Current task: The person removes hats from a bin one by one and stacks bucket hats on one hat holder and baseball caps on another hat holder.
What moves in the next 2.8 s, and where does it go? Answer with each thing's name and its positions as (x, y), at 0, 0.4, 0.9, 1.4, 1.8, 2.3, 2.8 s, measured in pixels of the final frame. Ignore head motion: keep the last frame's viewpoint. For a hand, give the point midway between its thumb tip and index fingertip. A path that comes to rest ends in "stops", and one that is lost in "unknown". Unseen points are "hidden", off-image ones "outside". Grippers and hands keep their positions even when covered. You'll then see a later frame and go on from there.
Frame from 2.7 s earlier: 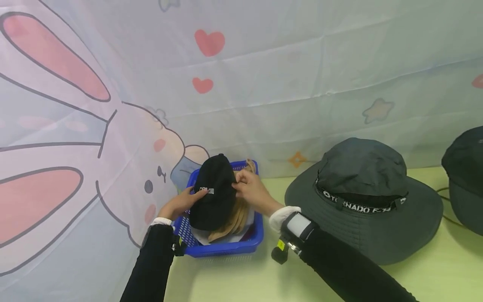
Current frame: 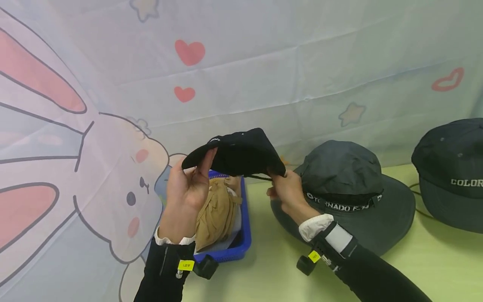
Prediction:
black COLORADO baseball cap: (240, 154) (241, 159) (247, 160) (256, 157) (253, 171) (245, 155) (258, 164)
left hand: (208, 152) (218, 157) (222, 174) (215, 173) (230, 167) (221, 160) (231, 164)
right hand: (274, 173) (272, 150) (277, 162) (290, 165) (279, 171) (276, 183) (288, 158)

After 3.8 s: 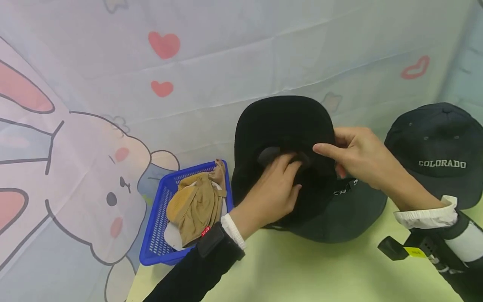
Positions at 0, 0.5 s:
left hand: (301, 170) (271, 160)
right hand: (315, 150) (322, 140)

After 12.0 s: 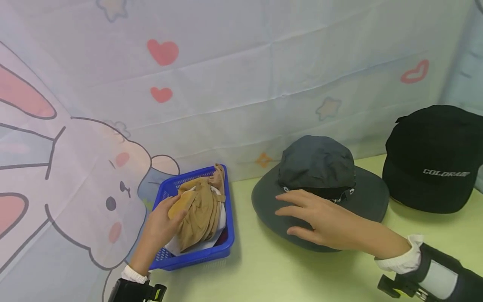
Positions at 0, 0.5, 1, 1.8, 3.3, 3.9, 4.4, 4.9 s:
tan bucket hat: (198, 211) (198, 211) (197, 210) (196, 206) (213, 206) (208, 207) (207, 197) (209, 198)

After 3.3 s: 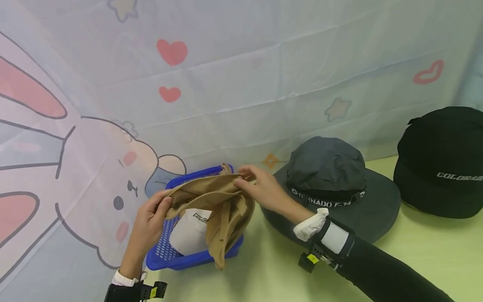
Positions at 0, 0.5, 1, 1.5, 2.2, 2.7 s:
tan bucket hat: (220, 207) (215, 208) (214, 198) (216, 199) (204, 196) (205, 196)
left hand: (186, 192) (171, 181) (227, 205) (205, 193) (202, 190) (185, 184)
right hand: (243, 174) (242, 179) (240, 183) (241, 186) (234, 186) (247, 187)

